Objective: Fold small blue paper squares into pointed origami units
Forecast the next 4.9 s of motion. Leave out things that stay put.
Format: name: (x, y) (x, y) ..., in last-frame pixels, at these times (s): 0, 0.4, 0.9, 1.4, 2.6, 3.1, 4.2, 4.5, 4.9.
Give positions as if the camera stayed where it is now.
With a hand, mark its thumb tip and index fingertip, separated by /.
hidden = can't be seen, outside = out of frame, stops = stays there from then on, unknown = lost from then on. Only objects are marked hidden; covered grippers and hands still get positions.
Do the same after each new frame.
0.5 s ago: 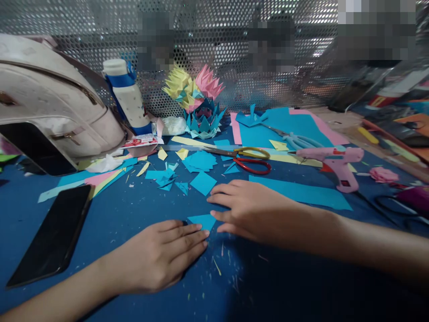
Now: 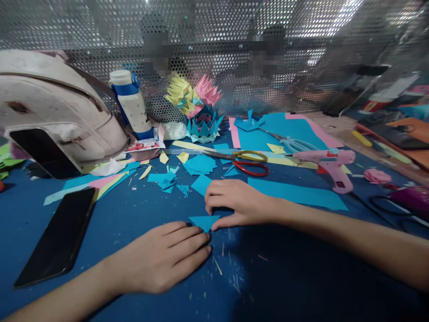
left hand: (193, 261)/(211, 249) (192, 256)/(211, 240) (187, 250)/(211, 238) (182, 234)/(203, 226) (183, 233)/(205, 227) (184, 234)/(201, 230) (188, 247)/(205, 237) (188, 244)/(203, 236) (187, 242)/(208, 231)
right hand: (211, 228)/(212, 215) (209, 223)/(211, 213) (210, 209)/(213, 206) (211, 208)/(210, 209) (210, 219)/(207, 216) (216, 228)/(210, 226) (212, 232)/(209, 224) (226, 235)/(231, 233) (211, 240)/(215, 218)

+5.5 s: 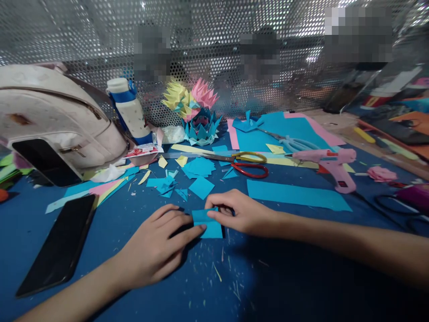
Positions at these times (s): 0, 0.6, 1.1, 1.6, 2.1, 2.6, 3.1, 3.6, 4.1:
small blue paper square: (207, 224) (211, 229) (208, 228) (208, 232) (208, 231) (206, 238) (206, 241) (206, 245) (204, 245)
left hand: (184, 242)/(206, 230) (177, 248)/(205, 236) (181, 244)/(205, 235) (182, 246)/(204, 242) (176, 248)/(194, 243) (180, 249)/(202, 236) (183, 249)/(202, 242) (180, 264)/(201, 258) (174, 274)/(194, 263)
right hand: (208, 215)/(213, 219) (204, 220)/(210, 219) (212, 222)/(205, 215) (217, 232)/(214, 229) (223, 222)/(232, 217) (204, 229)/(213, 227) (217, 228)/(210, 228) (218, 242)/(220, 237) (218, 247)/(214, 232)

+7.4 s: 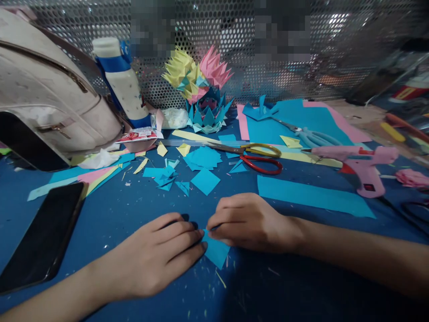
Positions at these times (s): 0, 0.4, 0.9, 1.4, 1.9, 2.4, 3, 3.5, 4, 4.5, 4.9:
small blue paper square: (217, 248) (216, 248) (218, 246) (218, 247) (218, 247) (217, 247) (215, 248) (216, 247) (219, 249) (220, 252) (223, 241)
left hand: (190, 258)/(208, 247) (191, 256)/(207, 245) (188, 258)/(208, 245) (189, 260)/(209, 245) (190, 259)/(209, 244) (191, 260)/(211, 244) (188, 254)/(214, 239) (188, 250)/(216, 240) (190, 263)/(216, 247) (194, 273)/(214, 259) (193, 285)/(218, 270)
right hand: (219, 239)/(214, 237) (220, 241)/(213, 237) (223, 236)/(216, 233) (225, 234)/(218, 237) (225, 236)/(217, 238) (224, 245)/(228, 236) (225, 247)/(221, 239) (234, 245)/(235, 243) (221, 236)/(223, 228) (221, 238)/(222, 231) (217, 229)/(211, 230)

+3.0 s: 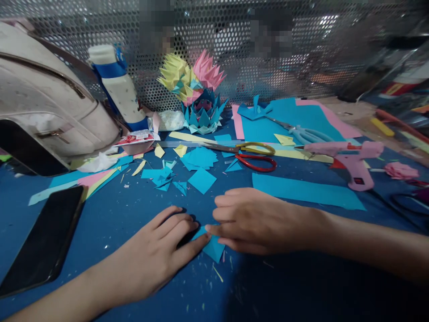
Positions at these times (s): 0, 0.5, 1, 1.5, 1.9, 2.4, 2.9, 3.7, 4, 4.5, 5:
small blue paper square: (211, 243) (212, 243) (215, 244) (216, 247) (218, 236) stops
left hand: (185, 250)/(211, 235) (185, 246)/(212, 236) (188, 259)/(212, 243) (191, 267)/(210, 254) (189, 278)/(214, 263) (184, 260)/(213, 240) (184, 260)/(212, 239) (179, 259)/(211, 239) (179, 258)/(210, 239) (180, 259)/(213, 238) (180, 260)/(217, 236)
right hand: (220, 242)/(217, 235) (230, 240)/(230, 238) (216, 232)/(219, 224) (217, 234)/(217, 228) (212, 225)/(207, 226) (218, 220)/(215, 214) (218, 230)/(216, 228) (218, 228)/(216, 230) (217, 227)/(215, 231) (217, 224)/(214, 229) (216, 224)/(211, 224)

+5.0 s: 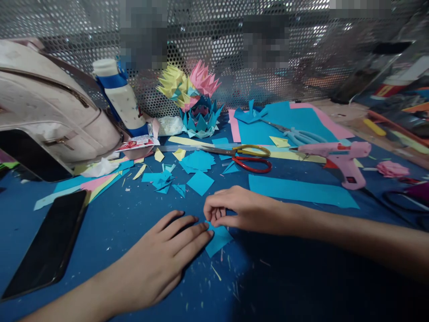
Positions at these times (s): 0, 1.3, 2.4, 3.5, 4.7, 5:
left hand: (180, 260)/(215, 235) (181, 260)/(214, 238) (187, 259)/(209, 240) (187, 264)/(210, 243) (185, 264)/(217, 245) (186, 264)/(215, 246)
right hand: (214, 224)/(209, 224) (213, 236)/(211, 223) (213, 232)/(222, 230) (221, 236)/(226, 234) unknown

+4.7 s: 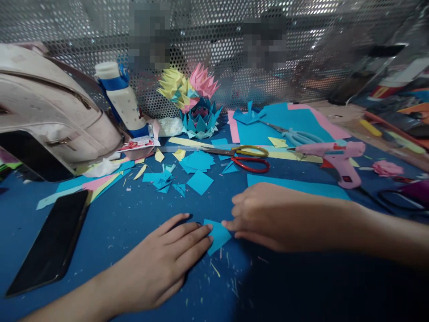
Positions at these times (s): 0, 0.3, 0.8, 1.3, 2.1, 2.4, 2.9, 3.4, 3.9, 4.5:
small blue paper square: (217, 236) (216, 237) (219, 238) (224, 240) (217, 228) (215, 230) (215, 227) (215, 229) stops
left hand: (185, 261)/(216, 242) (186, 260)/(214, 243) (194, 274)/(215, 252) (193, 274)/(216, 255) (189, 270)/(210, 253) (193, 272)/(214, 247) (191, 263)/(214, 239) (188, 257)/(212, 232) (188, 258)/(210, 236) (187, 257)/(210, 235)

